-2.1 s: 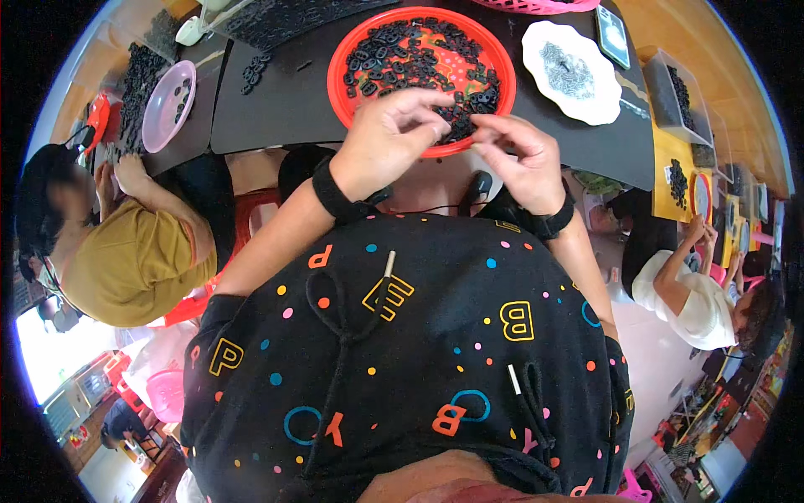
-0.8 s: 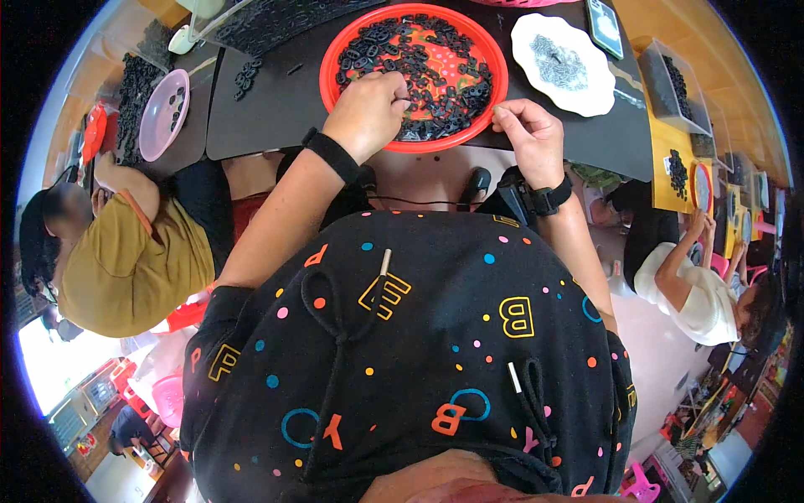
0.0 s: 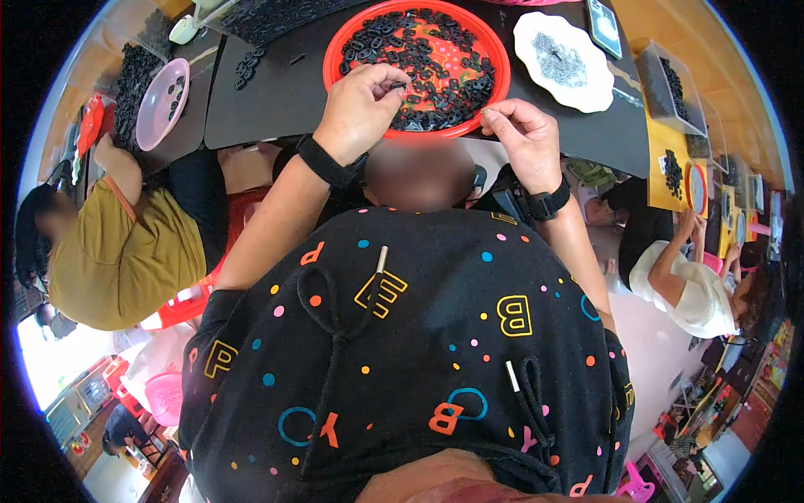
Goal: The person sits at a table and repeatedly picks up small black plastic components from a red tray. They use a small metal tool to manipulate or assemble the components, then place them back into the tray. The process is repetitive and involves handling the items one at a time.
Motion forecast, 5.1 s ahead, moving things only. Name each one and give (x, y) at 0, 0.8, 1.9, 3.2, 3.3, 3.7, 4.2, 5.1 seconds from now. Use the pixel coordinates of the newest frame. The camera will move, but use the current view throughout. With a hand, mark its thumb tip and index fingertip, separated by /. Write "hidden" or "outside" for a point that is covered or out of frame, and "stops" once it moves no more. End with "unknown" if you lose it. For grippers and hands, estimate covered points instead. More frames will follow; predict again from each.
small black plastic insert: (397, 86) (426, 100) (449, 124) hidden hidden (446, 121) (404, 90) (313, 64)
thin metal pin: (482, 112) (467, 116) (456, 124) (463, 123) (460, 124) (456, 123) (407, 85) (313, 59)
left hand: (396, 90)/(403, 81) (428, 106)/(435, 94) (445, 130)/(455, 119) (437, 101)/(443, 128) (441, 104)/(446, 133) (436, 110)/(440, 120) (395, 83)/(400, 87) (306, 67)/(312, 65)
right hand: (489, 115)/(484, 114) (473, 120)/(470, 119) (462, 130)/(460, 128) (470, 125)/(469, 124) (468, 128)/(468, 125) (468, 129)/(463, 120) (467, 108)/(466, 99) (505, 79)/(502, 73)

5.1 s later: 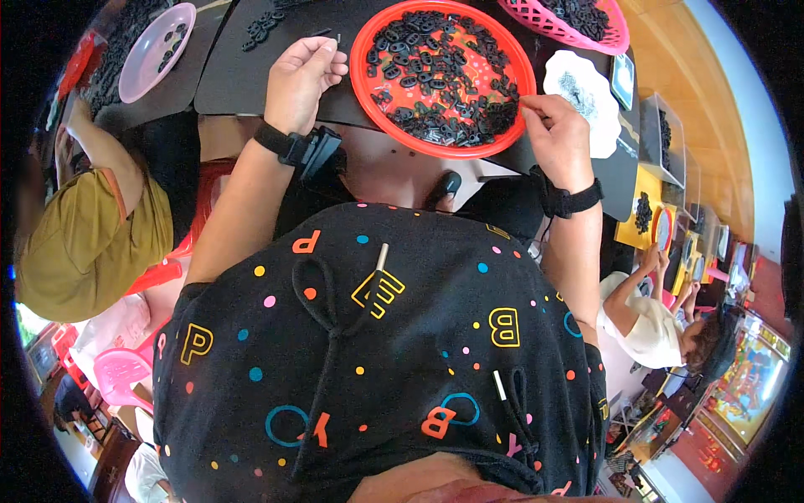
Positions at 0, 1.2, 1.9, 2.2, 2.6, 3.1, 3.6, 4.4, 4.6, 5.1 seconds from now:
small black plastic insert: (338, 41) (356, 53) (344, 47) (425, 105) (463, 138) (455, 133) stops
black oval plastic ring: hidden hidden (495, 111) (483, 127) (475, 134) (476, 128) (471, 123) (461, 130) stops
thin metal pin: (339, 36) (356, 48) (345, 42) hidden hidden hidden hidden hidden hidden hidden
left hand: (329, 44)/(336, 42) (347, 50)/(353, 51) (333, 50)/(342, 49) (411, 89)/(420, 95) (456, 127)/(461, 133) (445, 118)/(451, 127) (446, 129)/(447, 132) (447, 136)/(450, 136) (446, 138)/(450, 138) (448, 134)/(455, 123)
right hand: (529, 111)/(527, 103) (443, 87)/(451, 80) (494, 122)/(495, 100) (483, 138)/(484, 121) (476, 144)/(473, 126) (476, 139)/(477, 129) (478, 134)/(471, 117) (467, 136)/(459, 120) (466, 140)/(459, 121) (471, 136)/(462, 119)

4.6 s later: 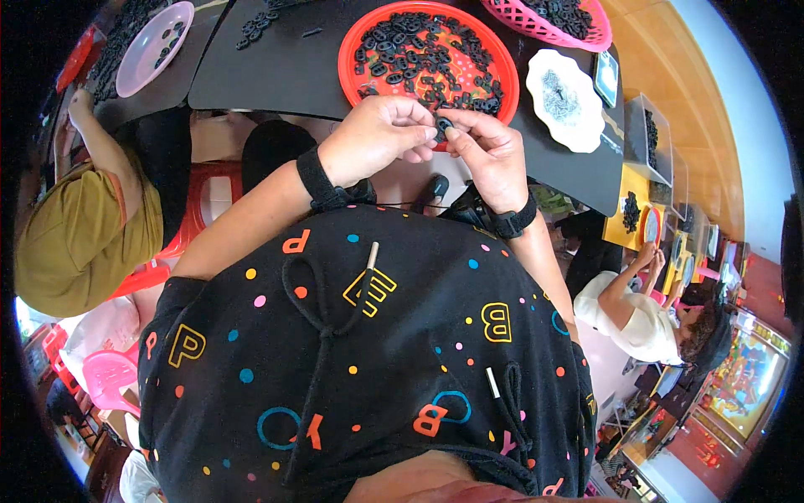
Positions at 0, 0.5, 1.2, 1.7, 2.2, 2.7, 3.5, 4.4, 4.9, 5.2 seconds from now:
left hand: (431, 132)/(435, 132) (433, 127)/(440, 117) (432, 118)/(437, 107) (433, 118)/(438, 108) (433, 118)/(438, 112) stops
right hand: (450, 134)/(444, 115) (455, 129)/(447, 113) (442, 133)/(444, 109) (434, 133)/(442, 101) (438, 132)/(442, 109) (437, 131)/(439, 112) stops

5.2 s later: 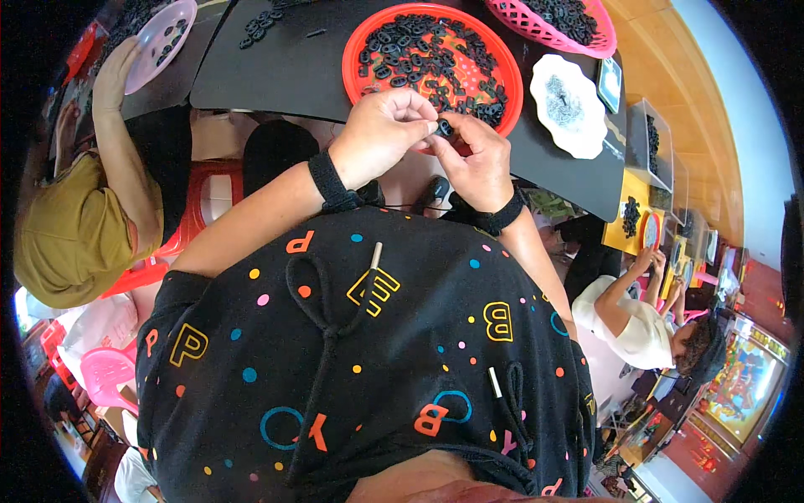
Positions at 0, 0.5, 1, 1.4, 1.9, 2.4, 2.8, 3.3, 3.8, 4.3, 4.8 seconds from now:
small black plastic insert: (443, 128) (445, 127) (445, 119) (444, 116) (442, 120) (445, 121) (448, 122) (445, 121) (482, 122) (501, 130) (492, 125)
thin metal pin: hidden hidden hidden hidden hidden hidden hidden hidden (478, 118) (496, 123) (485, 123)
left hand: (434, 125)/(437, 121) (433, 123)/(436, 119) (435, 123)/(443, 112) (432, 115)/(439, 108) (434, 117)/(443, 109) (435, 116)/(437, 119) (436, 117)/(439, 121) (435, 117)/(440, 118) (423, 98)/(432, 86) (429, 129)/(430, 113) (416, 128)/(412, 121)
right hand: (434, 138)/(442, 119) (434, 140)/(443, 113) (448, 129)/(452, 109) (452, 125)/(452, 114) (443, 130)/(446, 129) (450, 127)/(451, 128) (454, 123)/(454, 123) (451, 120)/(451, 122) (488, 120)/(486, 118) (501, 134)/(505, 130) (492, 134)/(497, 121)

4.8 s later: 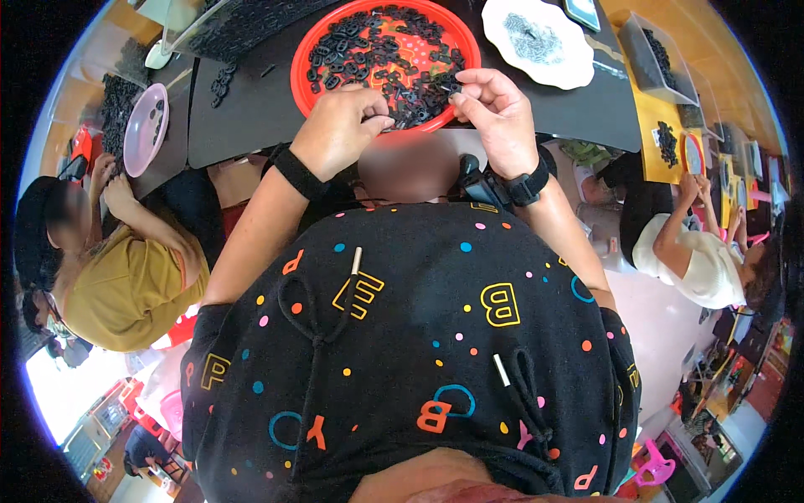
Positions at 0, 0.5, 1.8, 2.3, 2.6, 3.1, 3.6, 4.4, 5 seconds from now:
small black plastic insert: (454, 88) (455, 91) (445, 162) (456, 154) (449, 155) (455, 157) (452, 155) (447, 159) (437, 168)
black oval plastic ring: hidden hidden (430, 177) (438, 161) (426, 163) (424, 156) (429, 162) (423, 169) (428, 175)
thin metal pin: (446, 89) (446, 90) hidden (448, 155) (440, 157) (446, 158) (443, 157) (439, 163) hidden
left hand: (384, 120)/(379, 114) (375, 80)/(376, 76) (436, 165)/(436, 163) (423, 158)/(433, 149) (419, 167)/(429, 145) (421, 161)/(433, 150) (419, 162)/(427, 158) (426, 179)/(430, 165) (429, 183)/(429, 165)
right hand: (457, 97)/(457, 82) (456, 101)/(451, 87) (449, 168)/(442, 157) (460, 162)/(453, 149) (454, 163)/(445, 149) (459, 163)/(451, 150) (457, 162)/(448, 149) (453, 164)/(443, 152) (444, 171)/(435, 160)

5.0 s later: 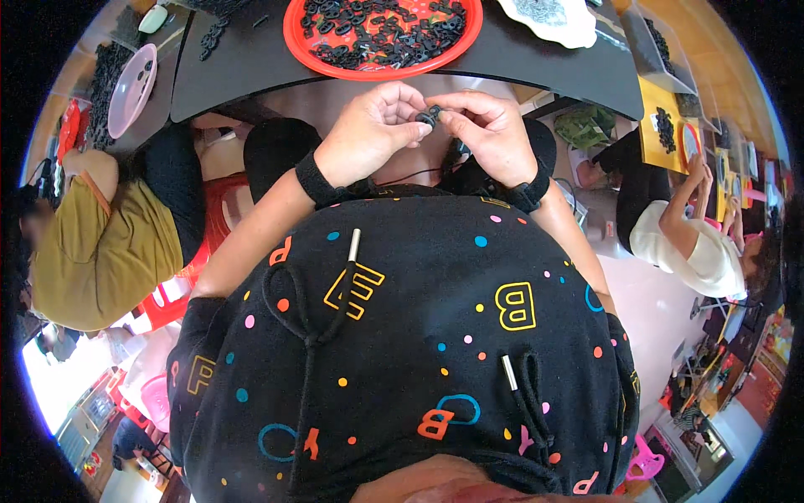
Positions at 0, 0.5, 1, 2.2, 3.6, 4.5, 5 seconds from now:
left hand: (426, 127)/(426, 110) (431, 126)/(427, 110) (429, 124)/(428, 111) (422, 107)/(424, 97) stops

